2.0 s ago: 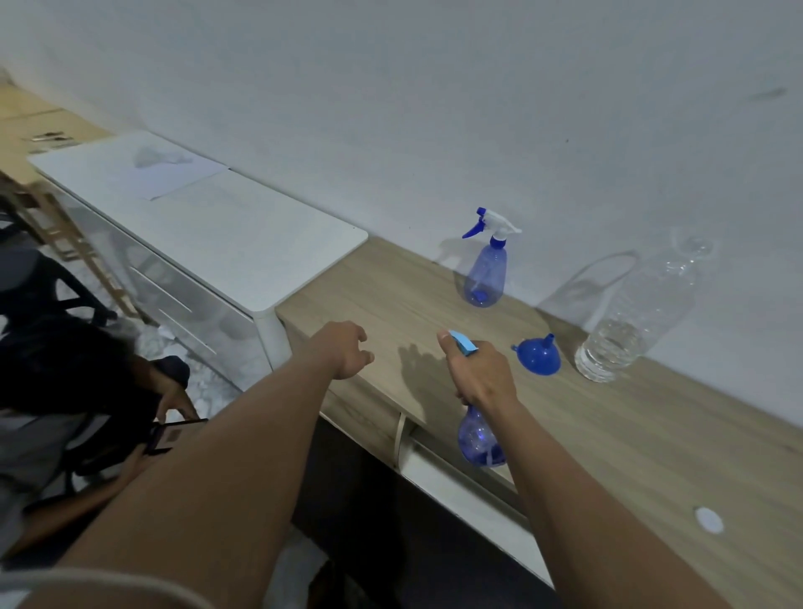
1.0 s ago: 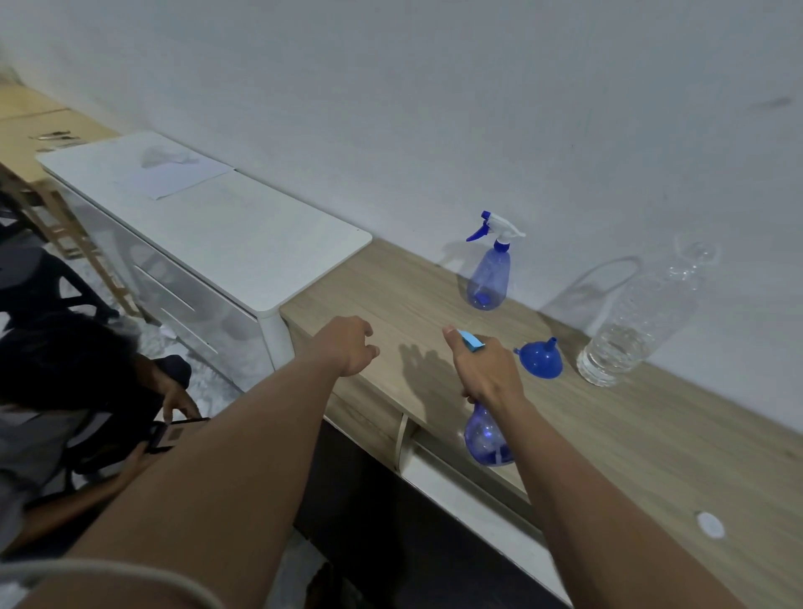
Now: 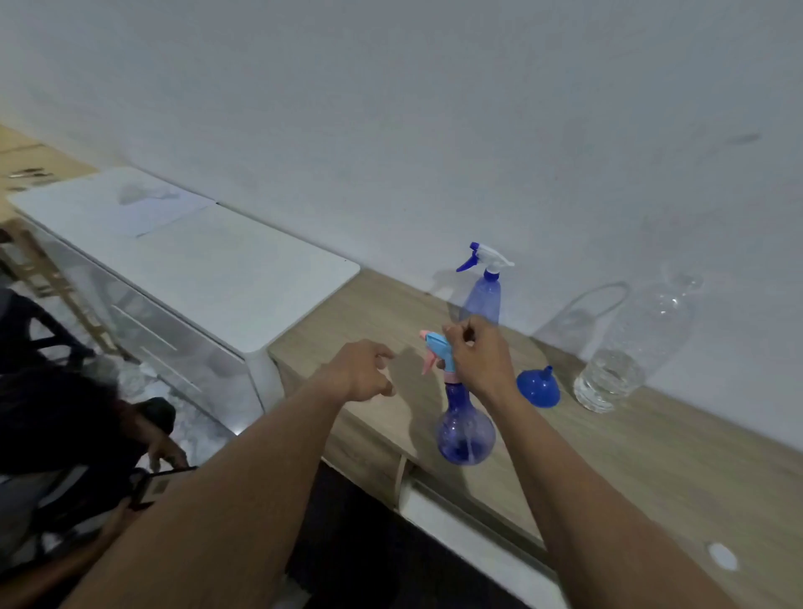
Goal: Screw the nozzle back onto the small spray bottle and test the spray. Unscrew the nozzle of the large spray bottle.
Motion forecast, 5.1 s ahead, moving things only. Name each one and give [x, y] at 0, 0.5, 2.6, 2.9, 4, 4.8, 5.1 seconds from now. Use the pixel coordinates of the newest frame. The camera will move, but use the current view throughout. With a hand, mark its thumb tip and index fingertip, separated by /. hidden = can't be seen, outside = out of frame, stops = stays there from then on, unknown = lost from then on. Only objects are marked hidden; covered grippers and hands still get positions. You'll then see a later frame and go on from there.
small round purple spray bottle with light blue and pink nozzle: [462, 418] [433, 344] [418, 284] stops
large translucent blue spray bottle: [483, 301] [483, 301] [476, 304] [476, 326] [478, 400] stops
white and blue spray nozzle with tube: [487, 257] [487, 257] [483, 256] [487, 275] [497, 356] [498, 357] [504, 358]
left hand: [395, 390]/[391, 353] [427, 369]/[427, 339] unknown
right hand: [449, 327]/[454, 342] [432, 255]/[430, 286] [489, 271]/[493, 255] [493, 287]/[495, 278] [491, 369]/[502, 367] [496, 369]/[502, 350] [494, 371]/[499, 355]

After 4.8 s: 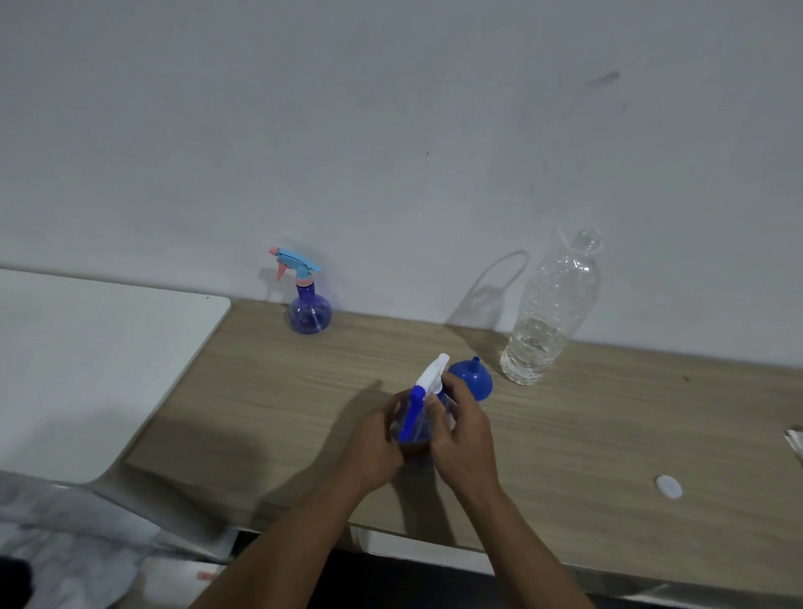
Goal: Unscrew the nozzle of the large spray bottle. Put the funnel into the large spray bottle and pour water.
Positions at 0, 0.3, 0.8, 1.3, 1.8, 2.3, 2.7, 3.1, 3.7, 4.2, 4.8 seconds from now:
large translucent blue spray bottle: [415, 428] [416, 422] [416, 420] [417, 421] [420, 422] [423, 423] [425, 420] [412, 408] [400, 403] stops
white and blue spray nozzle with tube: [427, 383] [434, 381] [433, 382] [434, 381] [434, 381] [437, 351] [503, 242] [497, 378] [477, 426] stops
blue plastic funnel: [472, 379] [472, 379] [472, 379] [472, 379] [472, 379] [472, 379] [472, 379] [472, 379] [472, 379] [462, 376] [463, 344]
left hand: [432, 439]/[424, 408] [417, 446]/[425, 400] [424, 446]/[425, 394] [425, 450]/[421, 394] [432, 445]/[425, 392] [429, 446]/[421, 396] [424, 445]/[422, 398] [419, 434]/[404, 390] [410, 423]/[396, 382] stops
right hand: [429, 398]/[429, 373] [427, 402]/[428, 381] [425, 400]/[435, 381] [428, 399]/[435, 375] [436, 401]/[435, 362] [435, 371]/[452, 324] [497, 272]/[528, 226] [505, 399]/[506, 378] [480, 448]/[496, 418] [457, 392]/[473, 351] [453, 341]/[468, 311]

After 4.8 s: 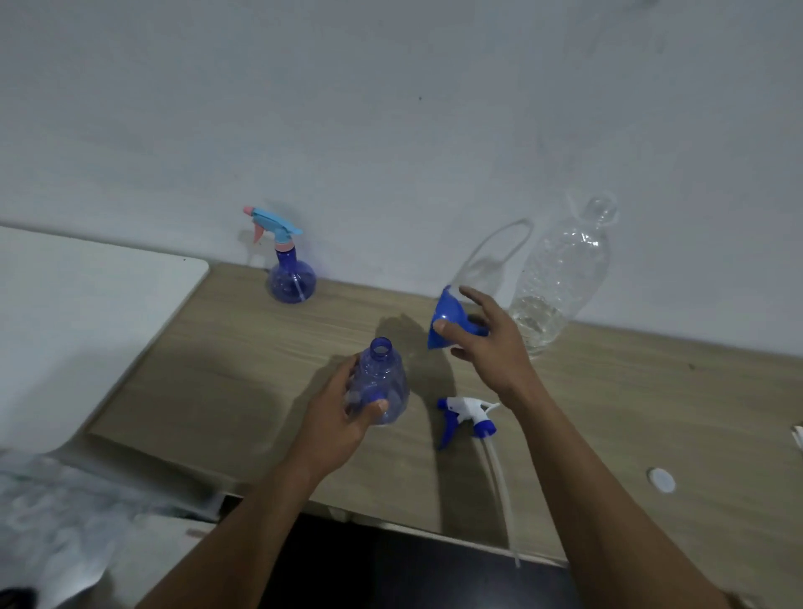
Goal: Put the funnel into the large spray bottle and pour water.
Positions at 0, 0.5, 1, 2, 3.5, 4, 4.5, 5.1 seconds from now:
large translucent blue spray bottle: [379, 382] [378, 383] [376, 387] [382, 391] [380, 396] [375, 400] stops
blue plastic funnel: [452, 321] [393, 309] [371, 317] [381, 335] [376, 334] stops
clear plastic water bottle: [561, 276] [561, 276] [561, 276] [561, 276] [562, 373] [580, 376] [581, 374] [584, 371]
left hand: [385, 401]/[373, 357] [385, 402]/[367, 353] [381, 404]/[372, 357] [409, 374]/[361, 309] [414, 349]/[372, 302] [413, 348]/[369, 301] stops
right hand: [437, 320]/[457, 287] [399, 301]/[418, 267] [373, 347]/[407, 281] [502, 298]/[527, 260] [501, 325]/[475, 250] [493, 334]/[451, 268] [486, 338]/[437, 281] [486, 337]/[435, 282]

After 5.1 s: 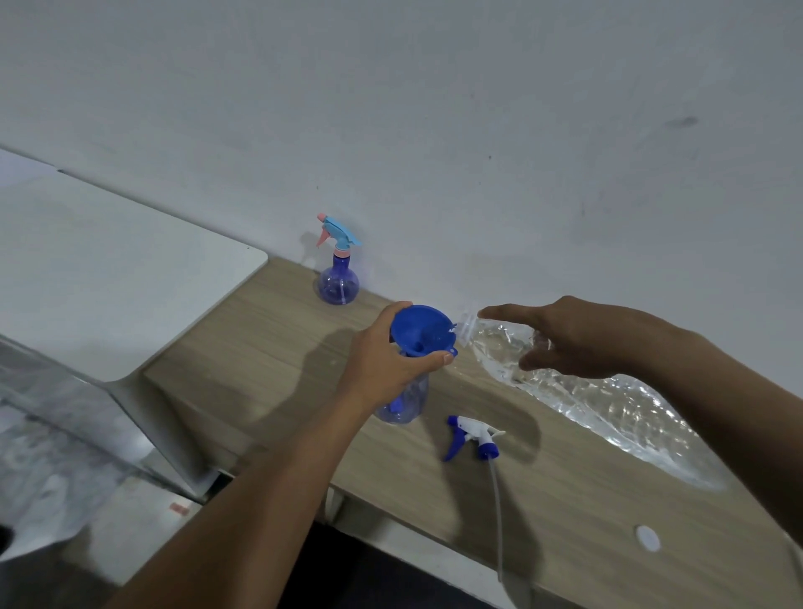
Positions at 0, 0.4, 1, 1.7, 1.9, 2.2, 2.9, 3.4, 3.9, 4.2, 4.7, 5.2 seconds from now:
large translucent blue spray bottle: [404, 392] [404, 393] [405, 393] [406, 393] [408, 391] [411, 392] [412, 392] [406, 390] [403, 390] [398, 381] [380, 380] [378, 377]
blue plastic funnel: [423, 331] [423, 332] [422, 331] [422, 332] [421, 333] [423, 332] [424, 332] [418, 327] [415, 332] [433, 317] [431, 337] [423, 372]
clear plastic water bottle: [595, 396] [599, 396] [600, 395] [549, 360] [536, 339] [525, 331] [524, 323] stops
left hand: [450, 354]/[418, 306] [451, 355]/[418, 306] [451, 354]/[419, 307] [448, 355]/[420, 311] [447, 354]/[420, 313] [450, 355]/[422, 313] [452, 369]/[409, 306] [416, 389]/[401, 358] [413, 392]/[401, 359] [406, 389]/[398, 357] [385, 390]/[375, 354] [385, 390]/[378, 353]
right hand: [514, 357]/[479, 303] [515, 355]/[479, 301] [514, 356]/[476, 302] [512, 333]/[501, 271] [528, 315]/[549, 260] [525, 315]/[564, 283] [547, 334]/[600, 271] [399, 342]/[425, 285] [407, 359]/[400, 296] [422, 347]/[431, 295] [414, 358]/[437, 325] [420, 392]/[433, 364]

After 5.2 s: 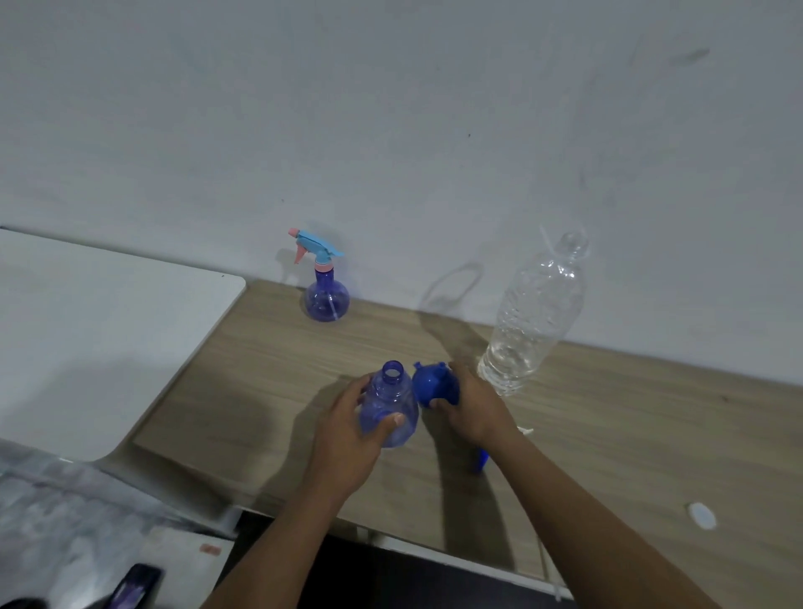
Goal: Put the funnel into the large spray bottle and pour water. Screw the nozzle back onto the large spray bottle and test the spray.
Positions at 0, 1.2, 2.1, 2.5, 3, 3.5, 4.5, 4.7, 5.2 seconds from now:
large translucent blue spray bottle: [389, 404] [409, 414] [406, 414] [403, 414] stops
white and blue spray nozzle with tube: [484, 455] [447, 236] [397, 358] [403, 358] [411, 352] [413, 353] [423, 355] stops
left hand: [399, 416]/[384, 378] [419, 425]/[407, 380] [415, 420]/[405, 382] [412, 421]/[405, 386] [413, 421]/[404, 381] [412, 423]/[403, 385] [420, 439]/[399, 394] [424, 438]/[400, 389] [421, 442]/[402, 403]
right hand: [436, 405]/[445, 370] [433, 274]/[464, 210] [407, 371]/[402, 350] [404, 379]/[402, 362] [409, 384]/[406, 380] [406, 383]/[408, 377] [401, 385]/[416, 375] [409, 383]/[415, 390] [411, 386]/[416, 380]

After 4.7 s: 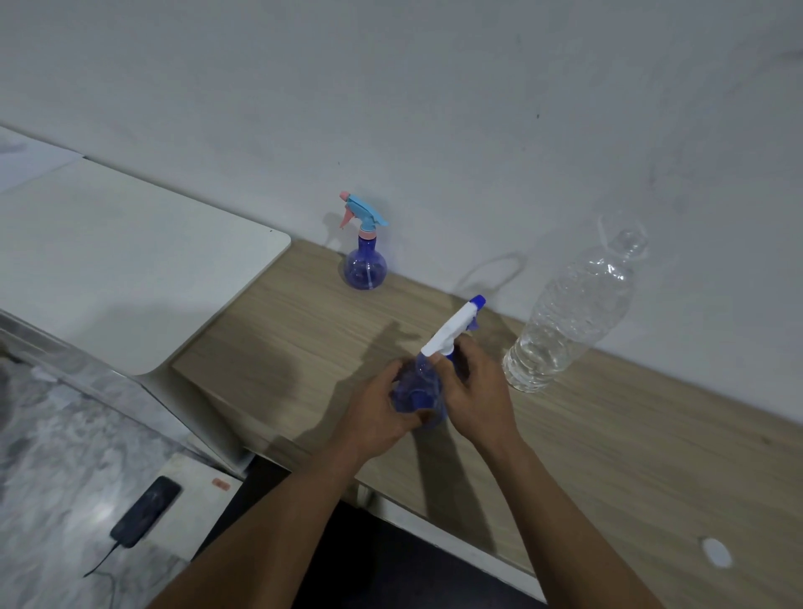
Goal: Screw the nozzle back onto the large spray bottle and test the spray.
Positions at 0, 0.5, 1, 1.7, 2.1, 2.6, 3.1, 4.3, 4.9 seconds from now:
large translucent blue spray bottle: [419, 390] [420, 389] [448, 424] [496, 576] [515, 581] [525, 566] [525, 574] [411, 296] [422, 277]
white and blue spray nozzle with tube: [452, 329] [456, 334] [483, 339] [430, 422] [438, 428] [450, 415] [452, 418] [423, 241] [435, 231]
left hand: [439, 413]/[422, 362] [435, 416]/[422, 376] [407, 421]/[383, 383] [291, 433]/[268, 407] [294, 447]/[269, 417] [302, 448]/[277, 416] [291, 452]/[266, 422] [409, 307]/[405, 279] [419, 292]/[413, 263]
right hand: [433, 355]/[438, 363] [434, 359]/[440, 354] [457, 346]/[466, 333] [400, 440]/[416, 448] [405, 445]/[426, 463] [418, 430]/[436, 449] [423, 442]/[438, 447] [431, 251]/[426, 237] [441, 236]/[445, 214]

